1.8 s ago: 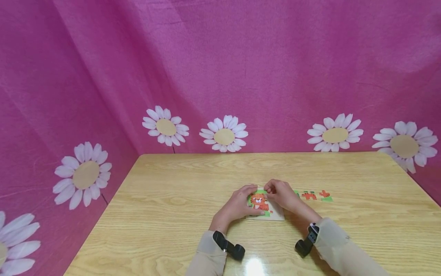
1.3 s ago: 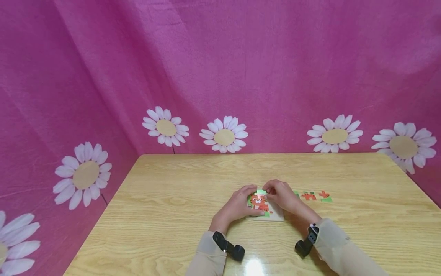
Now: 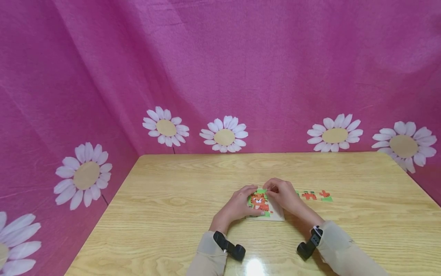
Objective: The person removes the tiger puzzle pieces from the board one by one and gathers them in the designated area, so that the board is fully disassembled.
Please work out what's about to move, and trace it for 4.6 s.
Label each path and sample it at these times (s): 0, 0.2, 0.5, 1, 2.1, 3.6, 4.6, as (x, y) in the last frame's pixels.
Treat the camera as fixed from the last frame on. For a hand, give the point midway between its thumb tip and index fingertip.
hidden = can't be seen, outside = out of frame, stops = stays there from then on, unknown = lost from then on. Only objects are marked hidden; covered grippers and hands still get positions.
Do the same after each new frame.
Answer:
green puzzle piece with orange tiger head top: (261, 192) (262, 192) (263, 192) (267, 193) (278, 198) (294, 206) (297, 208)
right hand: (266, 188) (266, 188) (268, 187) (272, 188) (283, 192) (298, 200) (301, 202)

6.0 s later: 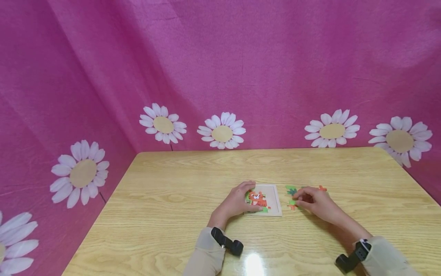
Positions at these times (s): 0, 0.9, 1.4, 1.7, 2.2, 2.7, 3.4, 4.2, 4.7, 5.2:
right hand: (293, 197) (275, 194) (268, 194) (264, 193) (262, 194) (261, 194) (262, 193) (263, 192) (264, 190) (267, 190)

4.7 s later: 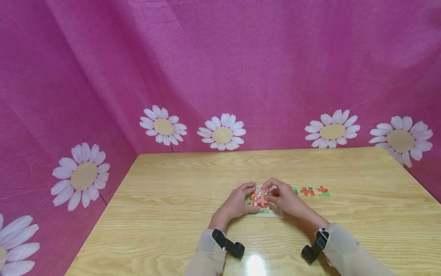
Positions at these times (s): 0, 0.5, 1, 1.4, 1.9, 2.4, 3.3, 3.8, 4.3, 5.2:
orange puzzle piece with tiger face: (262, 198) (265, 198) (273, 199) (280, 199) (288, 201) (296, 202) (309, 204) (313, 205) stops
right hand: (265, 191) (268, 191) (276, 192) (282, 192) (289, 193) (297, 195) (309, 196) stops

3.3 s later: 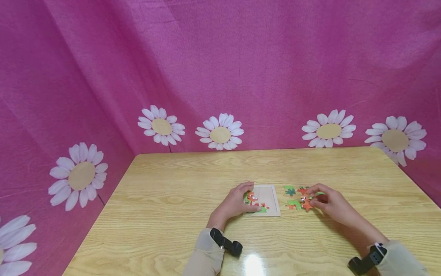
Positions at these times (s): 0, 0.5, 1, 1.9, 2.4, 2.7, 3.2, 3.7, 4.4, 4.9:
right hand: (306, 195) (310, 196) (310, 195) (309, 196) (304, 196) (298, 196) (279, 198) (264, 202) stops

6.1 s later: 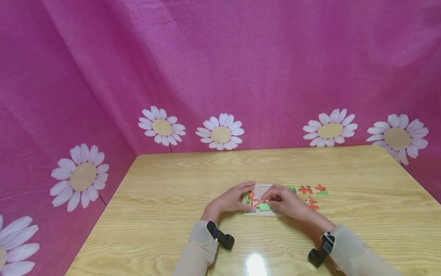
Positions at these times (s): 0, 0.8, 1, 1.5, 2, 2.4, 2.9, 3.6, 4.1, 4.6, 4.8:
green puzzle piece with tiger paws: (264, 206) (276, 204) (279, 204) (289, 204) (297, 204) (304, 204) (315, 204) (328, 204) stops
right hand: (265, 198) (277, 197) (281, 197) (289, 196) (296, 196) (303, 196) (313, 196) (325, 196) stops

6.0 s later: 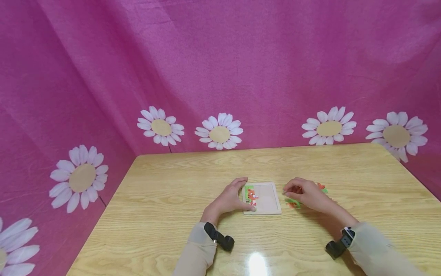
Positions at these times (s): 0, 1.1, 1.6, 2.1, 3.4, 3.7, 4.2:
right hand: (285, 191) (255, 190) (255, 189) (255, 186) stops

